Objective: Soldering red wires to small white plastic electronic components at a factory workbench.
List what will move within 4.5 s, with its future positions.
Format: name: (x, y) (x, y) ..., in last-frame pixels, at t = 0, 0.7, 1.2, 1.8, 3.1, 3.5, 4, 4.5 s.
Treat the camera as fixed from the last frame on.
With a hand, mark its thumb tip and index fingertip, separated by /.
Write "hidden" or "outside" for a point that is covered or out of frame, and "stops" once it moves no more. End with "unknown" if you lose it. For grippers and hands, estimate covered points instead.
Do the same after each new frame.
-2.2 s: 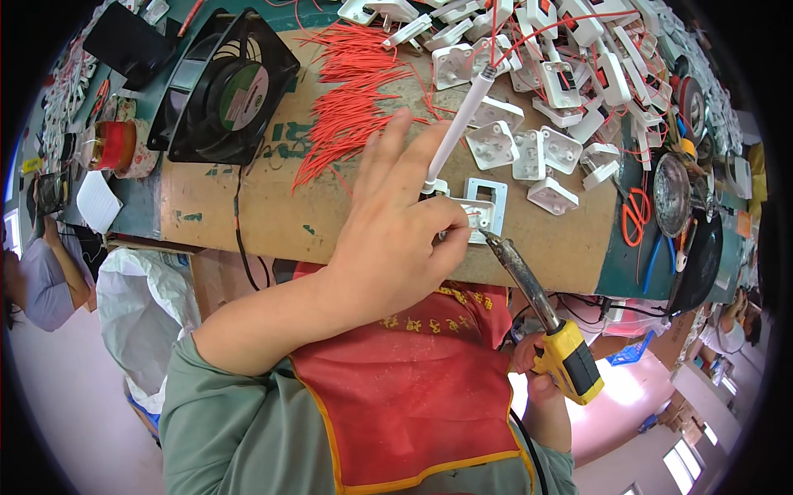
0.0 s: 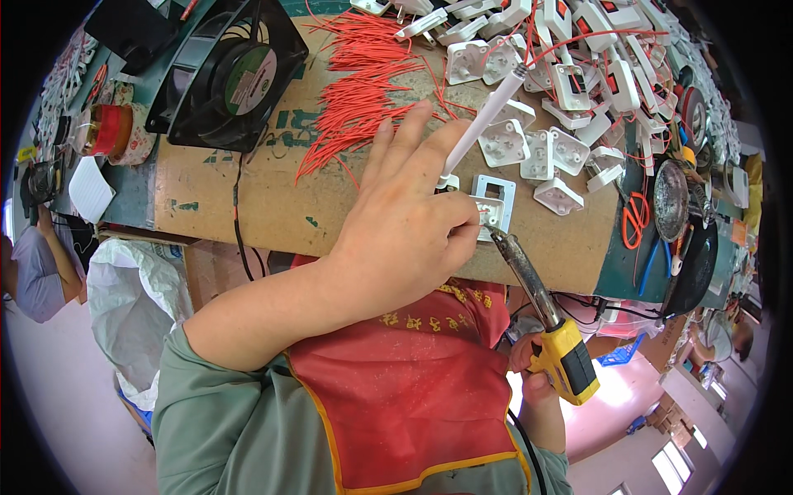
yellow soldering gun: (558, 344) (575, 350) (560, 348) (558, 344) (674, 292) (644, 264) (630, 243) (636, 243)
white stem switch part with red wires: (476, 129) (473, 128) (472, 128) (473, 128) (432, 126) (441, 130) (447, 147) (140, 170)
small white square housing: (487, 218) (486, 220) (486, 218) (486, 219) (471, 216) (476, 216) (469, 216) (289, 217)
left hand: (459, 226)/(460, 220) (457, 225)/(458, 220) (458, 225)/(458, 222) (457, 226)/(458, 223) (448, 223)/(446, 219) (453, 224)/(449, 221) (441, 237)/(458, 191) (293, 255)/(248, 189)
right hand: (528, 388)/(533, 332) (548, 398)/(554, 331) (534, 384)/(533, 367) (528, 385)/(533, 347) (658, 311)/(656, 275) (626, 312)/(604, 241) (614, 291)/(591, 225) (621, 282)/(603, 223)

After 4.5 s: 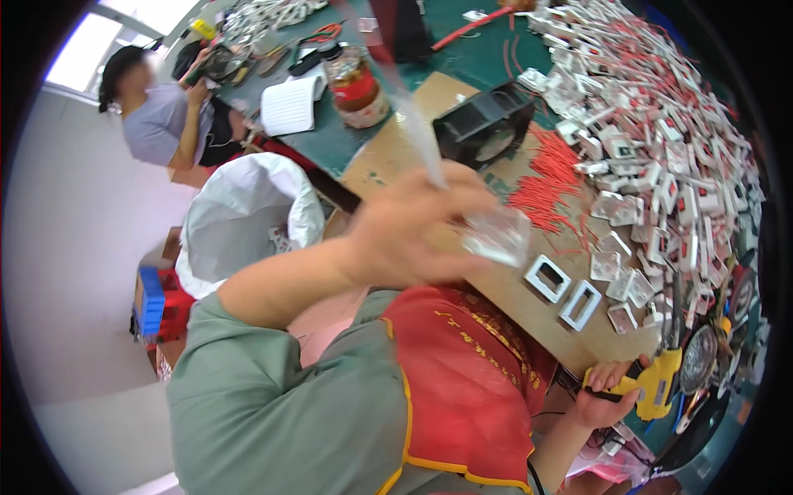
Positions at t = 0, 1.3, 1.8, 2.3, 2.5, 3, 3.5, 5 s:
yellow soldering gun: (660, 371) (655, 380) (656, 380) (655, 377) (654, 381) (651, 380) (648, 379) (645, 375)
small white square housing: (622, 318) (595, 318) (574, 303) stops
left hand: (477, 259)/(491, 207) (580, 322)/(600, 320) (554, 308)/(586, 289) (557, 307)/(574, 273) (561, 304)/(578, 277) (574, 220)/(572, 212) (613, 180)/(611, 171) (653, 149)/(642, 140)
right hand: (639, 396)/(643, 352) (632, 400)/(639, 357) (632, 400)/(638, 355) (629, 399)/(636, 355) (628, 400)/(635, 357) (625, 399)/(633, 356) stops

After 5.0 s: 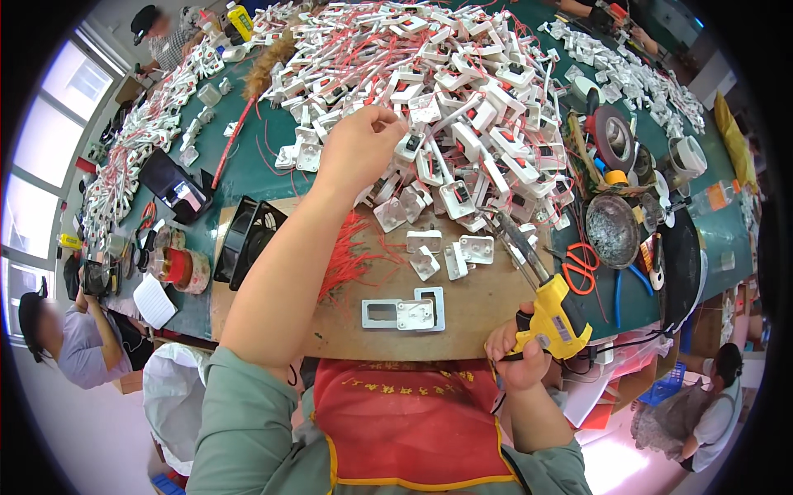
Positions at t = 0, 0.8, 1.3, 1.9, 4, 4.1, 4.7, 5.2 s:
left hand: (401, 127)/(393, 125) (475, 102)/(472, 95) (436, 81)/(430, 78) (427, 80)/(419, 73) (368, 246)/(381, 228) (369, 244)/(381, 223) (371, 316)/(367, 291) (381, 336)/(388, 325)

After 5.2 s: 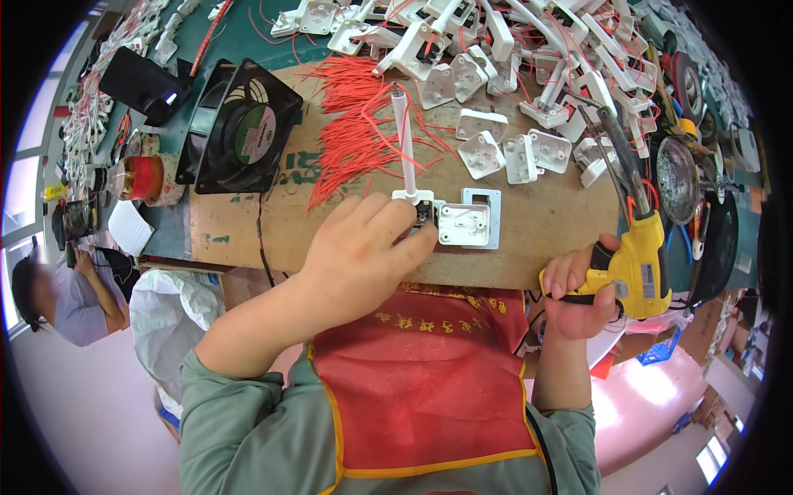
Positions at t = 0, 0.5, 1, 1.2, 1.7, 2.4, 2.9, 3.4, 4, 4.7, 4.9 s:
yellow soldering gun: (641, 252) (640, 260) (637, 267) (626, 292) (602, 313) (599, 311) (600, 301) stops
white stem switch part with red wires: (406, 155) (403, 149) (424, 151) (421, 153) (419, 152) (422, 154) (422, 152) (423, 148) stops
left hand: (410, 250)/(423, 235) (427, 234)/(431, 218) (434, 232)/(444, 218) (435, 233)/(445, 222) (442, 232)/(453, 222) (449, 232)/(461, 221) (443, 237)/(460, 219) (441, 240)/(460, 220) (443, 239)/(460, 221) (451, 240)/(452, 230) (452, 240)/(452, 232)
right hand: (615, 294)/(602, 230) (612, 301)/(602, 234) (608, 311)/(596, 243) (596, 344)/(588, 265) (583, 369)/(566, 296) (585, 365)/(566, 300) (589, 354)/(570, 305) (588, 354)/(570, 312) (596, 347)/(571, 314) (588, 354)/(575, 297) (589, 354)/(573, 302)

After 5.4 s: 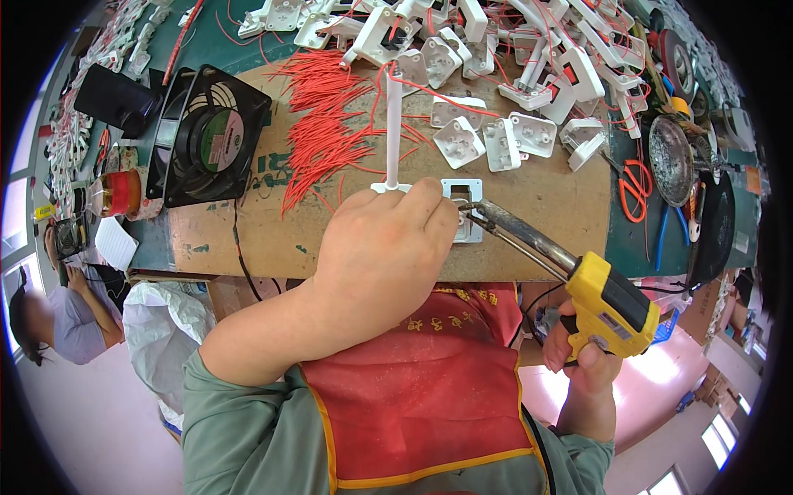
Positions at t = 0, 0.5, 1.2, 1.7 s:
yellow soldering gun: (601, 297) (609, 301) (601, 303) (627, 303)
white stem switch part with red wires: (393, 137) (386, 144) (376, 153) (401, 148)
right hand: (589, 356)/(562, 299) (598, 362)/(574, 300) (587, 366)/(567, 303) (609, 365)/(583, 304)

